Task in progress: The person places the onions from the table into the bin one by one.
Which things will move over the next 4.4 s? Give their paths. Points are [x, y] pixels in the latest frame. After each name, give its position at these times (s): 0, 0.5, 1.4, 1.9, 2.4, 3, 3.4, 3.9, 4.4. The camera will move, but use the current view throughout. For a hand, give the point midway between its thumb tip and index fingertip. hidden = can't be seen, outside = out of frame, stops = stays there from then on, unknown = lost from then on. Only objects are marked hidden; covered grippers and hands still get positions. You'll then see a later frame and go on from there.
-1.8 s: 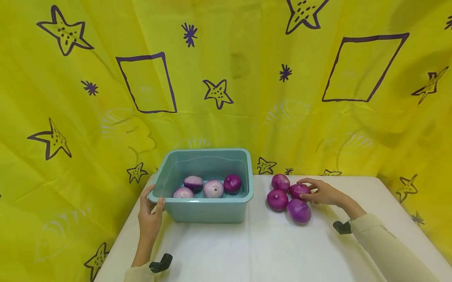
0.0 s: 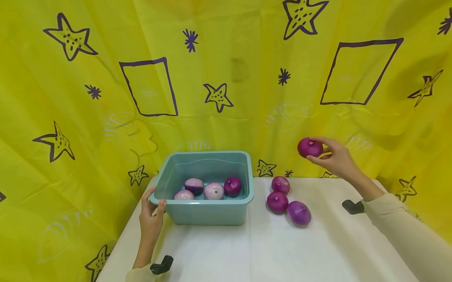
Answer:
dark red onion: [309, 148] [286, 146] [220, 155] [209, 162] [205, 179] [209, 196] stops
right hand: [312, 150] [289, 148] [220, 158] [208, 165] [204, 164] [215, 160] [246, 159] [280, 167] [294, 188]

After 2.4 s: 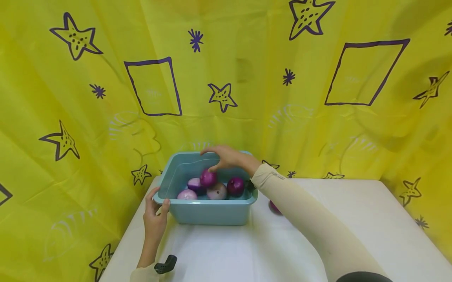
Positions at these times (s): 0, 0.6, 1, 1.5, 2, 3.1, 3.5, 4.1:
dark red onion: [208, 179] [212, 196] stops
right hand: [208, 164] [219, 160] [250, 159] [284, 167] [298, 189] [305, 213] stops

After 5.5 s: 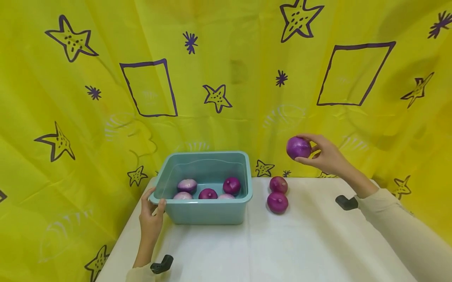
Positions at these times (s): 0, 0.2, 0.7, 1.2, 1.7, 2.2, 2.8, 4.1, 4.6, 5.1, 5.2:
purple onion: [299, 148] [294, 148] [264, 142] [227, 147] [209, 158] [208, 162] [207, 183] stops
right hand: [301, 150] [296, 149] [265, 143] [227, 148] [209, 159] [208, 163] [209, 161] [276, 171] [281, 196] [280, 204] [280, 204]

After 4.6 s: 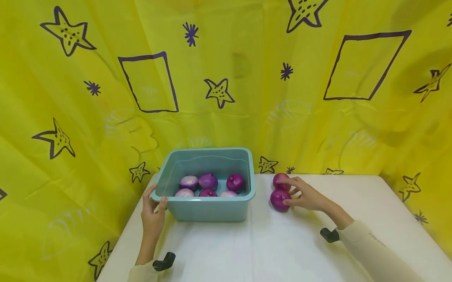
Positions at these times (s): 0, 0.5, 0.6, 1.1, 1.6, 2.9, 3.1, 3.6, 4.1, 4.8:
magenta onion: [280, 200] [279, 199] [279, 199] [279, 199] [282, 195] [283, 150] [277, 149] [245, 149] [224, 152] [215, 170]
right hand: [284, 193] [284, 202] [283, 202] [282, 202] [284, 197] [285, 153] [279, 152] [247, 151] [224, 154] [216, 172]

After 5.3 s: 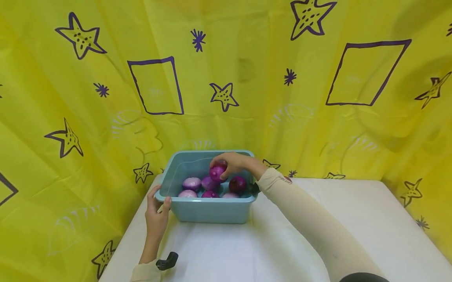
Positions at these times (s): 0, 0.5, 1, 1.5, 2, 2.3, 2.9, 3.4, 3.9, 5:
magenta onion: [218, 172] [225, 195] stops
pinkish red onion: [285, 187] [285, 187] [285, 187] [285, 187] [285, 187] [285, 187] [286, 185] [285, 185] [285, 184] [286, 158]
right hand: [218, 173] [217, 168] [224, 158] [258, 152] [280, 160] [284, 167] [286, 185] [286, 185] [287, 185] [289, 159]

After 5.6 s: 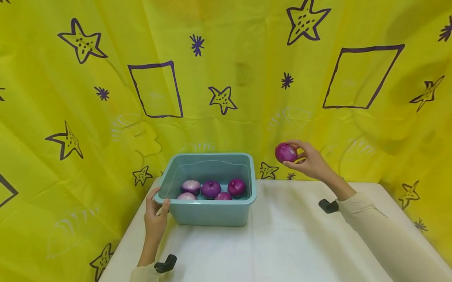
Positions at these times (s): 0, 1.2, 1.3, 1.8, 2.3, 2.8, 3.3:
pinkish red onion: [286, 154] [226, 147] [223, 149] [213, 159] [213, 166] [214, 167] [222, 181]
right hand: [289, 154] [227, 149] [223, 151] [212, 162] [213, 168] [214, 167] [213, 160]

